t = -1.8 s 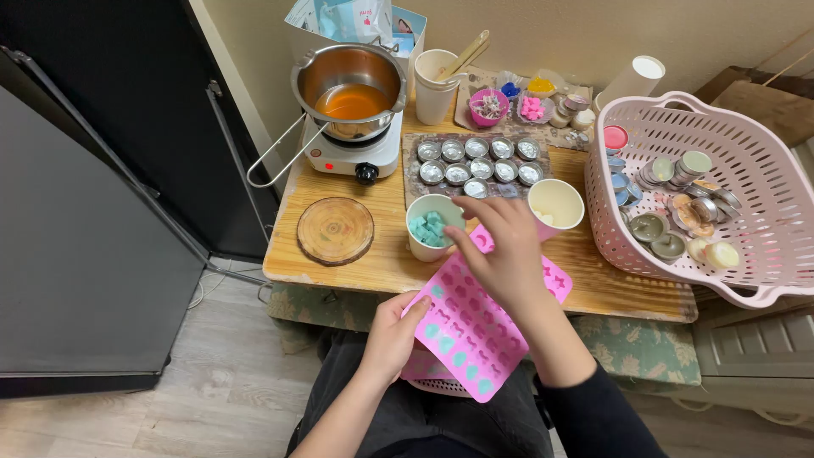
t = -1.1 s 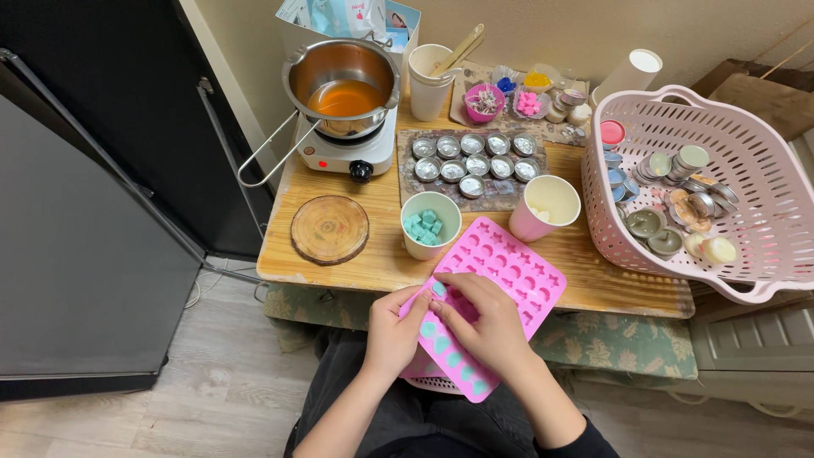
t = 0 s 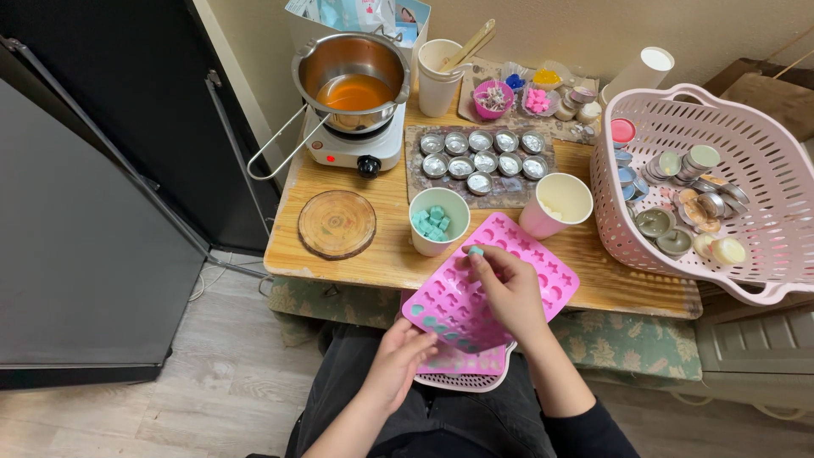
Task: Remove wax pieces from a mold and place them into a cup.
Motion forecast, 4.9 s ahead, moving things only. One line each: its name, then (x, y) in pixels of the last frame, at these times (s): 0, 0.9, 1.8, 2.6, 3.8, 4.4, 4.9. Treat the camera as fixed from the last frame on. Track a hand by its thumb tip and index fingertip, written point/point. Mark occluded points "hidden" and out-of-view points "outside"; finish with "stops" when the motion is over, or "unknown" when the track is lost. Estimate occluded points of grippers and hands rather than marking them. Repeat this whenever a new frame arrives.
pink silicone mold: (490, 288) (482, 309) (483, 333) (469, 367) (509, 388) (524, 311) (532, 297)
teal wax heart: hidden hidden hidden hidden hidden (448, 347) (462, 327)
teal wax heart: hidden hidden hidden hidden hidden (451, 309) (467, 291)
teal wax heart: hidden hidden hidden hidden hidden (454, 292) (470, 275)
teal wax heart: hidden hidden hidden hidden hidden (455, 274) (471, 258)
teal wax heart: hidden hidden hidden hidden hidden (458, 257) (473, 242)
left hand: (431, 336)/(434, 316) (445, 334)/(449, 313) (427, 344)/(438, 330) (486, 376)/(488, 391) (447, 358)/(455, 354) (458, 320)/(466, 314) (461, 338)/(466, 310)
right hand: (474, 258)/(465, 250) (446, 198)/(448, 174) (551, 325)/(541, 347) (485, 347)/(481, 364) (560, 420)/(554, 416) (593, 328)/(581, 329) (608, 319)/(591, 318)

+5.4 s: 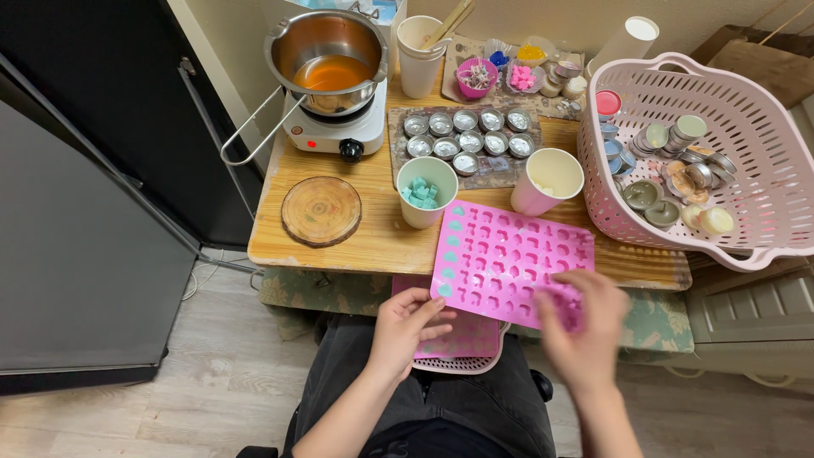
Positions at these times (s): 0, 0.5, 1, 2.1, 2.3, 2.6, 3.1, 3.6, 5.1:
teal wax heart: (448, 274) (448, 274) (448, 274) (448, 274) (448, 274) (448, 274) (444, 274) (453, 256) hidden
left hand: (439, 300)/(444, 300) (433, 300)/(434, 304) (436, 297)/(432, 303) (437, 288)/(451, 283) (436, 286)/(449, 280) (437, 285)/(448, 283) (438, 286)/(452, 287) (435, 286)/(446, 291) (442, 277)/(448, 265)
right hand: (538, 295)/(557, 278) (444, 308)/(445, 284) (449, 293)/(451, 280) (453, 277)/(452, 256) (446, 292)/(445, 267) (444, 296)/(443, 268) (447, 289)/(447, 269) (460, 262)/(455, 258) (453, 277)/(452, 255)

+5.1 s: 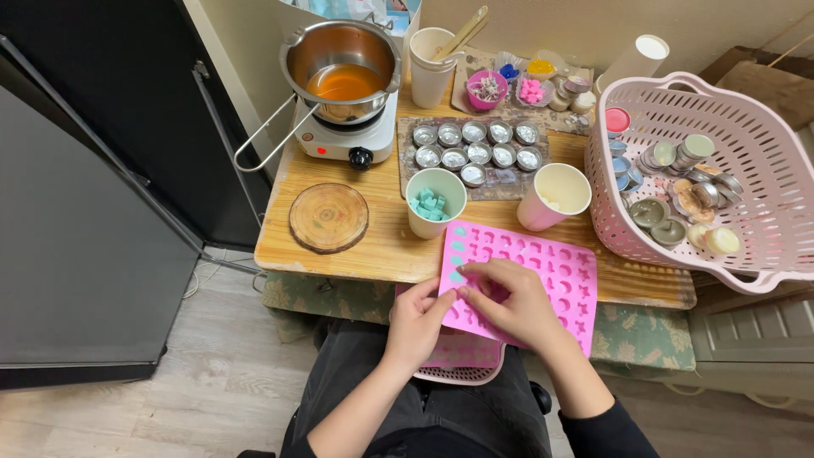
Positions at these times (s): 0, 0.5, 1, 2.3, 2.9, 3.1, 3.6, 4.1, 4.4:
teal wax heart: (457, 261) (457, 261) (457, 261) (457, 261) (468, 268) (468, 268) (466, 261) (479, 242) (469, 202)
left hand: (452, 292)/(458, 280) (450, 285)/(459, 294) (452, 287)/(463, 285) (462, 274)/(469, 267) (460, 275)/(469, 281) (457, 277)/(469, 279) (460, 275)/(469, 276) (459, 269)/(466, 260) (457, 267)/(466, 249)
right hand: (463, 293)/(463, 271) (456, 293)/(465, 269) (458, 281)/(466, 268) (476, 264)/(476, 256) (465, 284)/(470, 260) (466, 284)/(471, 260) (467, 271)/(469, 255) (486, 248)/(482, 243) (477, 208)/(477, 201)

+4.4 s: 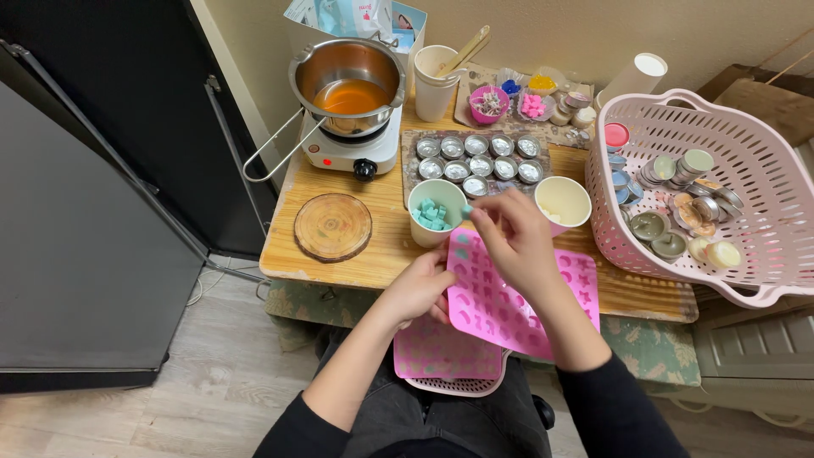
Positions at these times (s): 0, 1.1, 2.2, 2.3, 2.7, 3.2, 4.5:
teal wax heart: (460, 253) (473, 253) (480, 247) (484, 243) (471, 216) hidden hidden
teal wax heart: (462, 239) (462, 239) (462, 239) (462, 239) (462, 239) (462, 239) (467, 256)
right hand: (475, 216)/(476, 209) (470, 268)/(477, 247) (485, 253)/(481, 247) (489, 249)/(486, 245) (478, 220)/(480, 217) (466, 212)/(466, 198) (469, 262)/(470, 249)

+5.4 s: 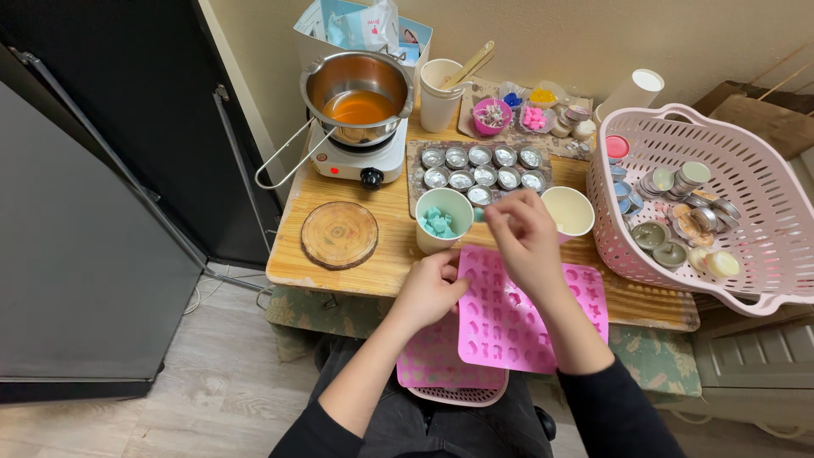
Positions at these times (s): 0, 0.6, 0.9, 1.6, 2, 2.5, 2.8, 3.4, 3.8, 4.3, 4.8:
pink silicone mold: (532, 312) (530, 311) (526, 312) (527, 336) (525, 393) (476, 367) (509, 367) (554, 380) (531, 346) (512, 334) (526, 306)
left hand: (469, 279)/(474, 255) (463, 280)/(471, 248) (467, 277)/(471, 255) (464, 303)/(471, 283) (457, 357)/(463, 354) (460, 357)/(479, 372) (444, 356)/(456, 355) (410, 351)/(395, 337) (423, 338)/(405, 325) (450, 337)/(457, 309) (474, 345)/(456, 281)
right hand: (488, 213)/(488, 215) (448, 205)/(452, 201) (523, 238)/(524, 226) (594, 353)/(578, 350) (592, 402)/(577, 395) (506, 366)/(493, 368) (555, 377)/(532, 358) (623, 394)/(584, 366) (606, 355)/(572, 328) (593, 334)/(564, 320) (608, 335)/(584, 337)

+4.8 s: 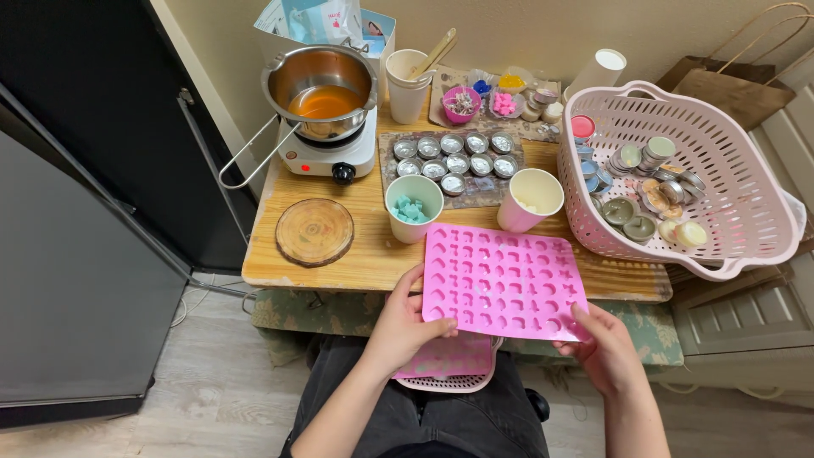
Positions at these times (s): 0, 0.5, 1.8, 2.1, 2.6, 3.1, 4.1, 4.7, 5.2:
pink silicone mold: (502, 282) (489, 275) (481, 263) stops
paper cup of teal wax pieces: (413, 207) (413, 207) (413, 207) (413, 207) (413, 207) (413, 207) (402, 206) (399, 197) (418, 161)
cardboard tray of tealight tins: (453, 167) (453, 167) (453, 167) (450, 161) (464, 153) (466, 144) (485, 119) (519, 115) (568, 147)
left hand: (452, 325)/(432, 264) (433, 312)/(411, 260) (383, 176)/(382, 156) (351, 168)/(368, 163) (345, 164)/(369, 161) (347, 168)/(366, 157) (399, 207)/(372, 157) (423, 216)/(390, 170) (435, 183)/(403, 138)
right hand: (583, 303)/(561, 308) (544, 320)/(534, 311) (505, 128)/(511, 107) (507, 133)/(529, 105) (526, 127)/(544, 119) (530, 126)/(539, 128) (555, 86)/(558, 98) (593, 85)/(597, 96) (670, 130)/(647, 131)

